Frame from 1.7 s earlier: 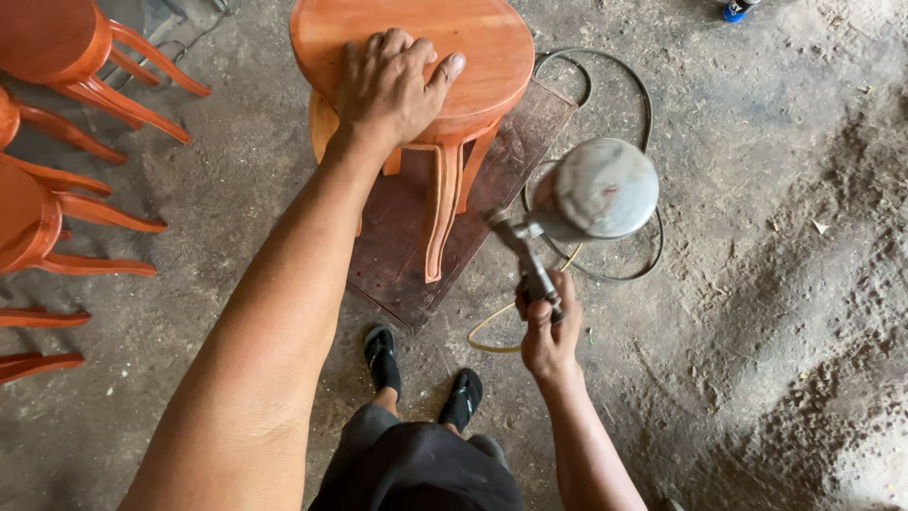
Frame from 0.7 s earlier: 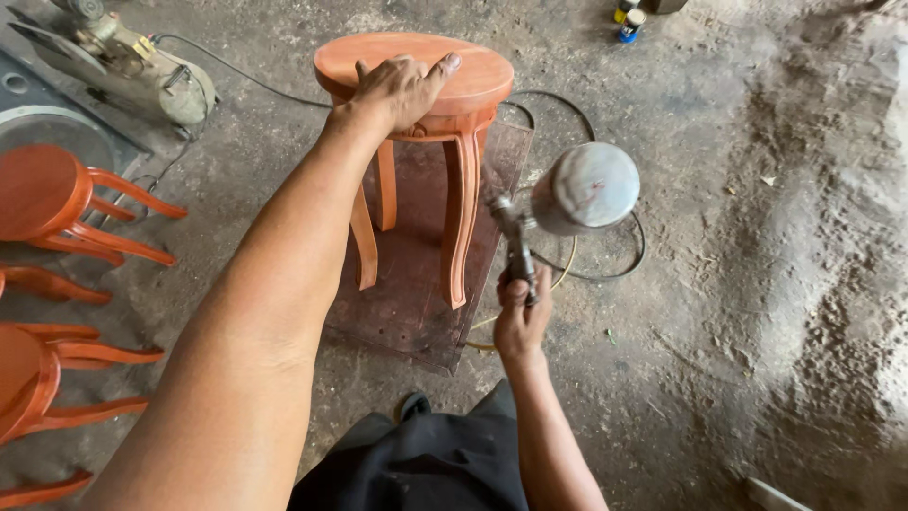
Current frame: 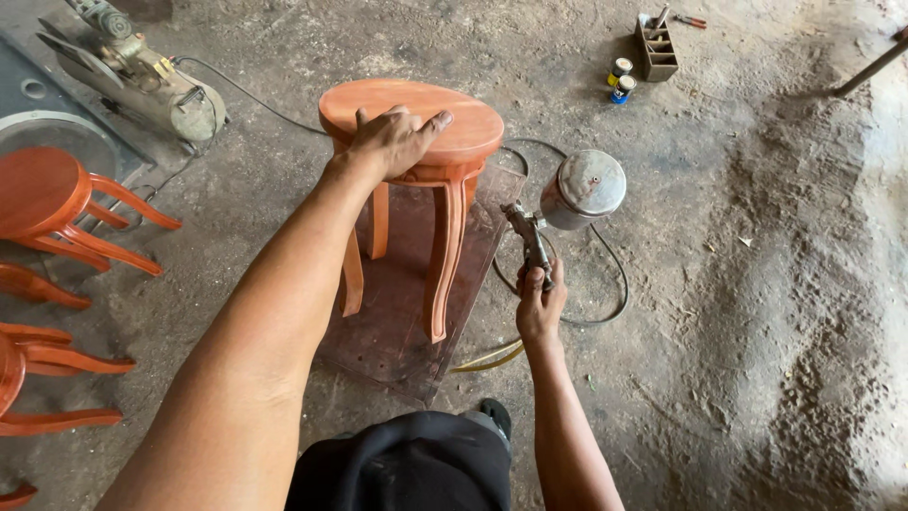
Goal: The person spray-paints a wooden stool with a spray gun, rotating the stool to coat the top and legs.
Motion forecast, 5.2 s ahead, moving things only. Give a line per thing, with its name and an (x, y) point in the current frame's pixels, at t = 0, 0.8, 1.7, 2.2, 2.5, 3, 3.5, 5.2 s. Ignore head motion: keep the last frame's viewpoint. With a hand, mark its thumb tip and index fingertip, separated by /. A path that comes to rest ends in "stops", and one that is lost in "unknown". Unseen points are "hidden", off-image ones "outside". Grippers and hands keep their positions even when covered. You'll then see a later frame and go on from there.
metal spray gun with paint cup: (560, 210) (578, 194) (513, 293) (565, 235) (522, 272) (485, 327) (491, 308) (463, 331)
left hand: (444, 112)/(406, 158) (445, 111)/(412, 148) (449, 126)/(424, 142) (449, 135)/(423, 145) (450, 134)/(423, 139) (456, 130)/(423, 144) (458, 130)/(422, 145) (457, 133)/(428, 136)
right hand: (539, 269)/(531, 265) (575, 247)/(560, 259) (525, 350)/(539, 350) (561, 325)/(563, 311) (529, 339)/(541, 335) (494, 379)/(510, 374) (502, 363)/(519, 363) (475, 380)/(495, 374)

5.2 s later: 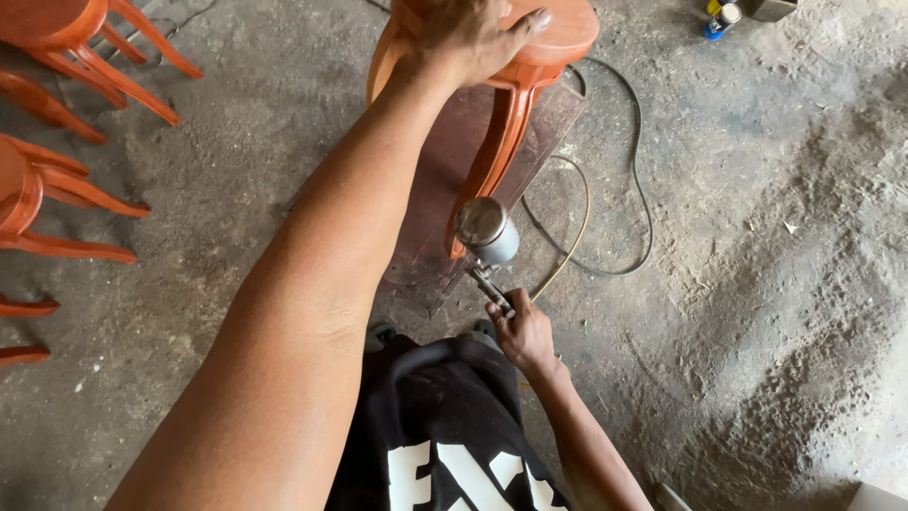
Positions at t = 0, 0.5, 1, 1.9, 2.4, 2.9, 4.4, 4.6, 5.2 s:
round orange wooden stool: (490, 74) (474, 70) (466, 73) (464, 71) (455, 82) (442, 94) (402, 205) stops
metal spray gun with paint cup: (487, 251) (639, 150) (661, 121) (645, 129) (708, 63) (647, 212) (428, 383) (413, 401) (444, 315)
left hand: (543, 18)/(503, 16) (529, 18)/(494, 18) (517, 20)/(486, 28) outside/(468, 41) (481, 32)/(460, 54) (460, 105)/(442, 96) (383, 424)/(386, 405) (377, 427)/(381, 409) (377, 339)/(371, 325)
right hand: (489, 302)/(508, 300) (597, 231)/(585, 222) (624, 172)/(605, 184) (658, 220)/(617, 214) (686, 138)/(657, 154) (645, 284)/(610, 266) (406, 423)/(418, 406) (391, 435)/(397, 418) (423, 364)/(422, 352)

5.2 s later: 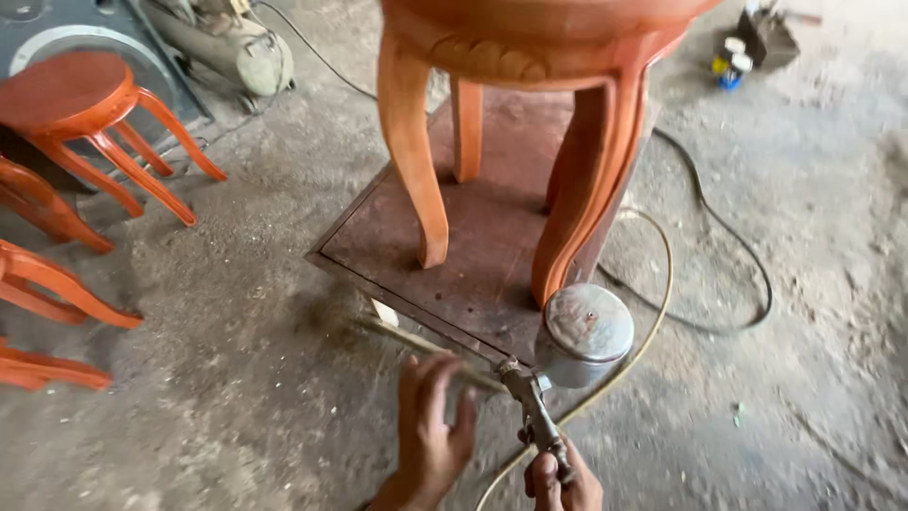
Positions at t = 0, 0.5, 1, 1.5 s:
round orange wooden stool: (518, 78) (518, 78) (515, 86) (544, 93)
metal spray gun with paint cup: (562, 362) (558, 346) (567, 351) (706, 322)
left hand: (468, 400)/(456, 373) (421, 234)/(368, 197) (427, 149)/(392, 139) (468, 177)/(418, 161)
right hand: (548, 452)/(534, 436) (549, 424)/(530, 401) (557, 424)/(540, 405) (671, 404)/(624, 399)

